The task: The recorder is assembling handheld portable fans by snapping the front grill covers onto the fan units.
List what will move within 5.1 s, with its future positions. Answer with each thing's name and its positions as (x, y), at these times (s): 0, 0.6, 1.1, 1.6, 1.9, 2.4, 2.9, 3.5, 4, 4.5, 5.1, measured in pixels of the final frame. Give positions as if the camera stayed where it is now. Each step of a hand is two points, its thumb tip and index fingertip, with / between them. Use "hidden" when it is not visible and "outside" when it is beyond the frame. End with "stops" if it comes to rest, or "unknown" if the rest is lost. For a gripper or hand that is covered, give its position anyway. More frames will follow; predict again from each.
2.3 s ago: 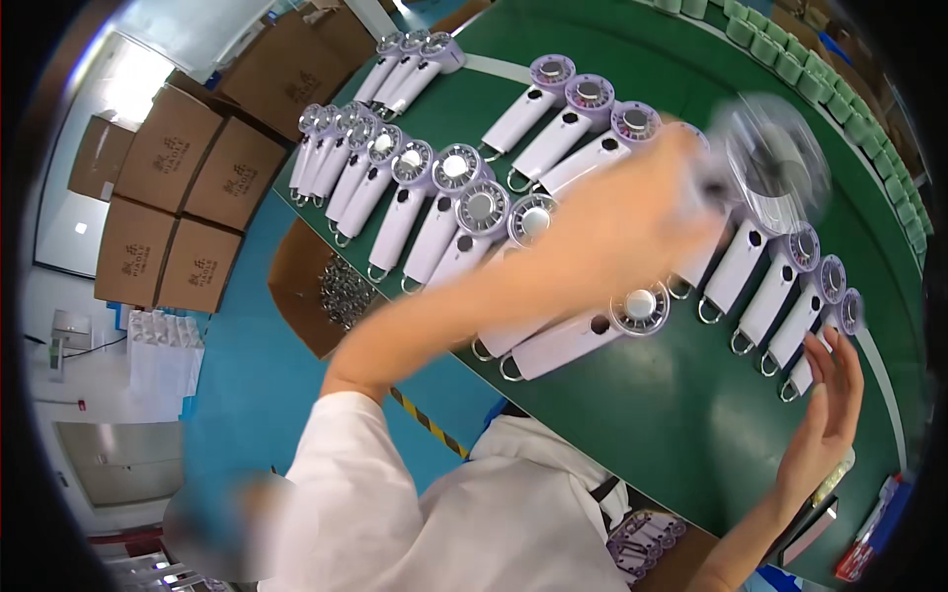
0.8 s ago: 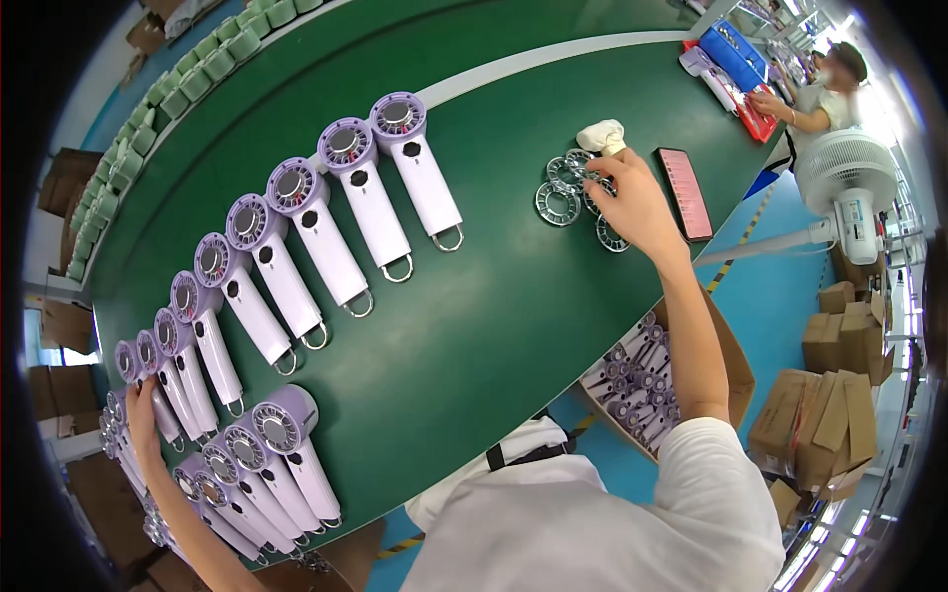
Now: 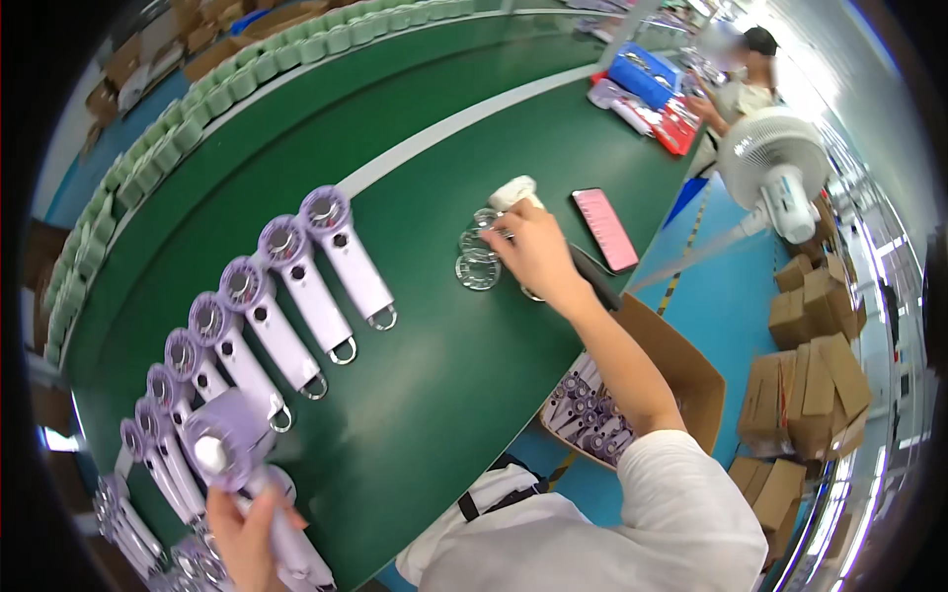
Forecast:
lilac handheld fan: (255, 481) (371, 403) (373, 408) (377, 406) (378, 407) (368, 401) (378, 405) (375, 404) (365, 403) stops
chrome ring grill cover: (493, 226) (396, 369) (396, 369) (396, 369) (396, 369) (428, 349) (371, 378) (347, 397) (358, 394) (364, 399) (366, 400)
left hand: (255, 486)/(239, 463) (370, 415)/(360, 403) (375, 423)/(364, 409) (381, 422)/(365, 411) (375, 422)/(359, 410) (363, 422)/(353, 401) (376, 423)/(361, 409) (384, 422)/(357, 410) (353, 423)/(355, 421) (354, 423)/(350, 422) (352, 424)/(359, 427)
right hand: (489, 239)/(501, 227) (419, 376)/(393, 330) (355, 407)/(321, 340) (358, 404)/(319, 347) (403, 359)/(380, 312) (431, 342)/(430, 325) (371, 365)/(355, 336) (343, 384)/(333, 372) (345, 388)/(328, 380) (352, 395)/(333, 386) (351, 397)/(332, 388)

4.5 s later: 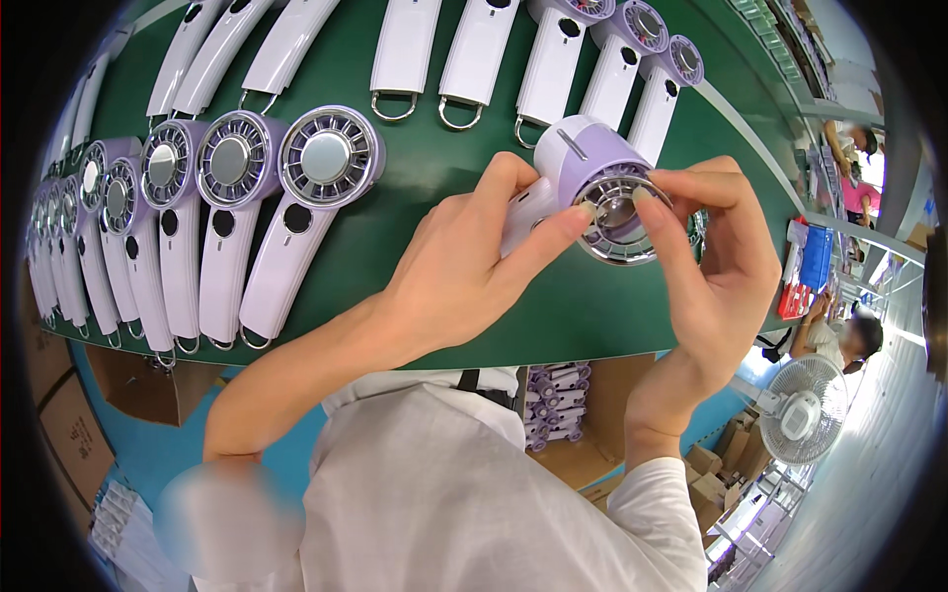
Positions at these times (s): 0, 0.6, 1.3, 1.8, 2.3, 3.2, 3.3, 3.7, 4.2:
lilac handheld fan: (551, 200) (556, 205) (558, 211) (554, 203) (557, 209) (440, 33) hidden (142, 39) hidden
chrome ring grill cover: (624, 218) (622, 219) (628, 205) (625, 208) (611, 205) outside hidden hidden hidden
left hand: (581, 220)/(527, 205) (577, 219)/(530, 220) (587, 238)/(546, 215) (568, 218)/(538, 216) (567, 223)/(530, 215) (415, 109)/(351, 14) unknown
right hand: (640, 206)/(658, 184) (635, 205)/(656, 184) (639, 186)/(656, 169) (638, 187)/(655, 168) (619, 188)/(636, 110) (663, 167)/(669, 72) (654, 140)/(661, 80) (646, 170)/(641, 137) (641, 195)/(646, 172)

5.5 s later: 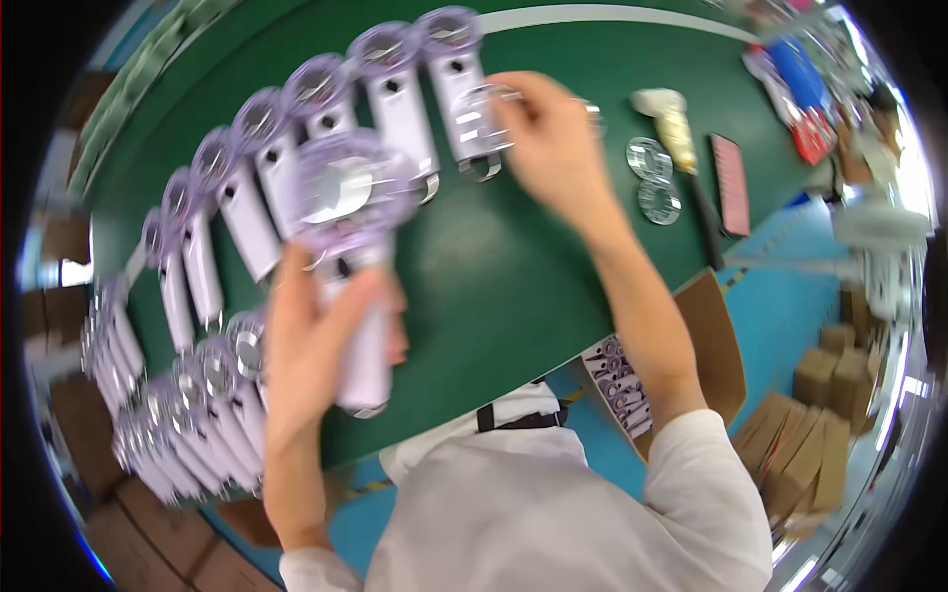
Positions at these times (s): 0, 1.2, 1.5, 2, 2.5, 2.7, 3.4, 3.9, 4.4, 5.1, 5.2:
lilac handheld fan: (355, 259) (452, 264) (453, 264) (451, 263) (449, 266) (444, 271) (459, 261) (433, 250) (447, 265) stops
chrome ring grill cover: (487, 118) (474, 161) (474, 161) (474, 161) (545, 137) (540, 145) (412, 244) (504, 249) (451, 271) stops
left hand: (356, 267)/(347, 250) (435, 284)/(416, 266) (439, 286)/(417, 265) (435, 286)/(416, 264) (434, 283)/(418, 257) (435, 285)/(417, 266) (449, 286)/(422, 268) (416, 267)/(399, 261) (440, 280)/(418, 271) (443, 286)/(413, 272) (439, 284)/(412, 278)
right hand: (488, 104)/(485, 91) (431, 254)/(406, 170) (433, 252)/(409, 174) (428, 253)/(406, 172) (554, 137)/(564, 117) (551, 137)/(556, 117) (431, 220)/(410, 195) (505, 224)/(500, 209) (417, 249)/(397, 205) stops

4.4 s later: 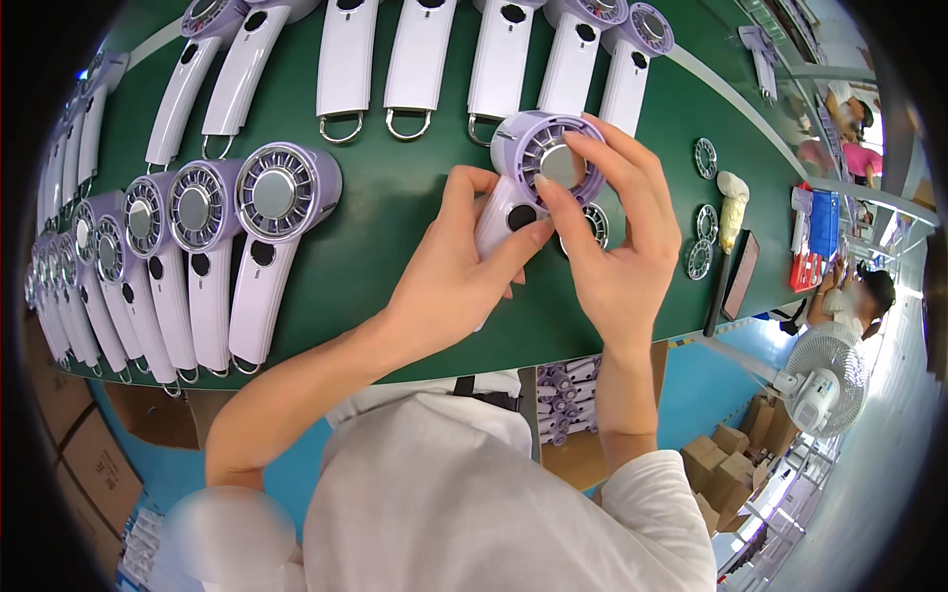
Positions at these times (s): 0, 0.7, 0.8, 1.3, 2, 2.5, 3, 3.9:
lilac handheld fan: (518, 215) (521, 221) (515, 220) (509, 209) (528, 225) (532, 217) (535, 205) hidden
chrome ring grill cover: (587, 229) (587, 229) (587, 229) (587, 229) (629, 213) (596, 200) (589, 196) hidden
left hand: (548, 230)/(508, 206) (538, 236)/(505, 204) (541, 233)/(499, 209) (546, 222)/(504, 202) (569, 251)/(520, 212) (570, 237)/(525, 216) (555, 216)/(519, 213) unknown
right hand: (549, 188)/(578, 139) (558, 191)/(585, 143) (552, 190)/(582, 142) (628, 206)/(659, 174) (646, 208)/(655, 173) (611, 181)/(626, 158) (602, 181)/(620, 98) (626, 83)/(631, 26)

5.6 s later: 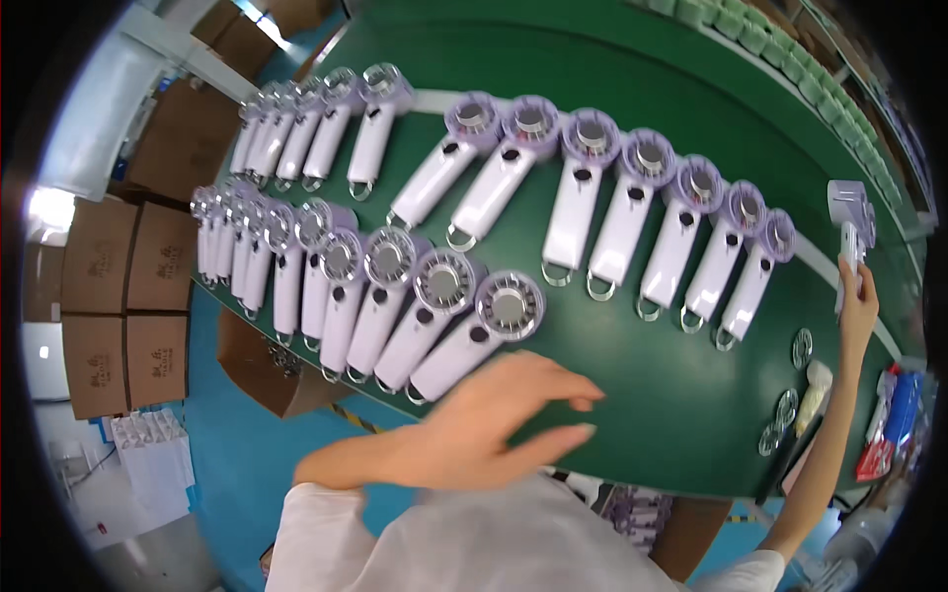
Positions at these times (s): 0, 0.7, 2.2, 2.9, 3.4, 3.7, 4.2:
lilac handheld fan: (846, 241) (628, 432) (605, 399) (591, 389) (610, 389) (621, 399) (625, 398)
lilac handheld fan: (862, 244) (675, 426) (661, 423) (810, 542) (804, 526) (787, 475) (799, 465)
left hand: (571, 424)/(595, 387) (641, 445)/(643, 418) (598, 413)/(606, 390) (597, 414)/(608, 383) (596, 413)/(603, 389) (576, 405)/(584, 385) (580, 404)/(586, 386)
right hand: (842, 264)/(849, 268) (644, 469)/(676, 440) (646, 435)/(643, 413) (795, 567)/(787, 536) (791, 552)/(794, 519) (781, 493)/(767, 467) (798, 474)/(783, 452)

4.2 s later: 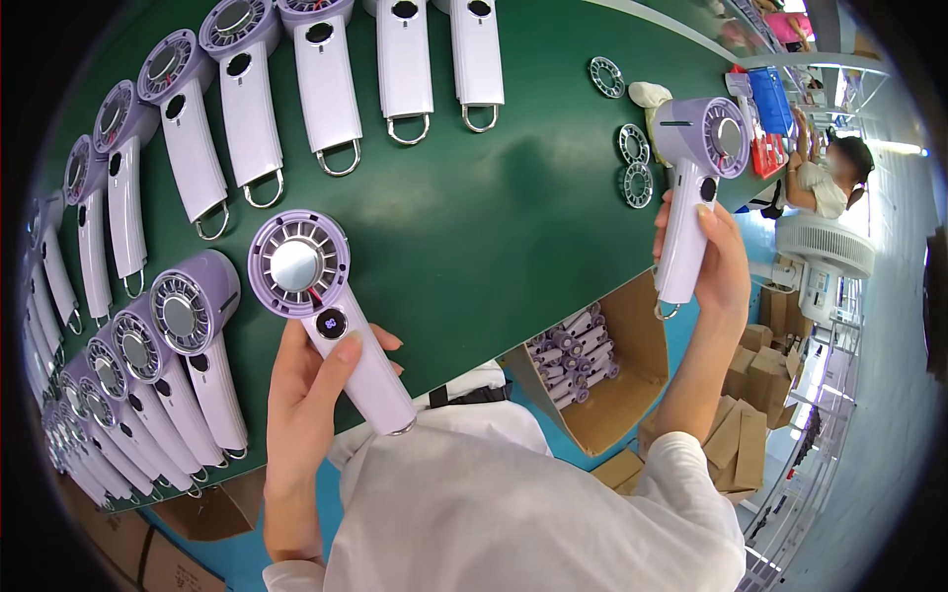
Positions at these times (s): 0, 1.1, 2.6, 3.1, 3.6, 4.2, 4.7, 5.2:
lilac handheld fan: (89, 225) (89, 225) (89, 225) (89, 225) (89, 225) (89, 225) (58, 228) (119, 248)
lilac handheld fan: (330, 323) (362, 308) (425, 206) (432, 199) (591, 38) (559, 20) (552, 26) (552, 26)
lilac handheld fan: (696, 195) (723, 161) (735, 167) stops
chrome ring grill cover: (606, 77) (606, 77) (606, 77) (606, 77) (606, 77) (606, 77) (592, 74) (648, 108)
left hand: (351, 337)/(351, 306) (405, 312)/(398, 267) (439, 219)/(425, 191) (472, 228)/(441, 201) (177, 359)/(171, 323) (74, 248)/(65, 235) (71, 211)/(68, 199) (181, 236)/(131, 202)
right hand: (702, 206)/(662, 191) (720, 162)/(717, 158) (411, 293)/(449, 204) (452, 259)/(477, 182) (580, 64)/(606, 49) (524, 48)/(559, 34) (610, 78)/(615, 55) (649, 119)/(651, 92)

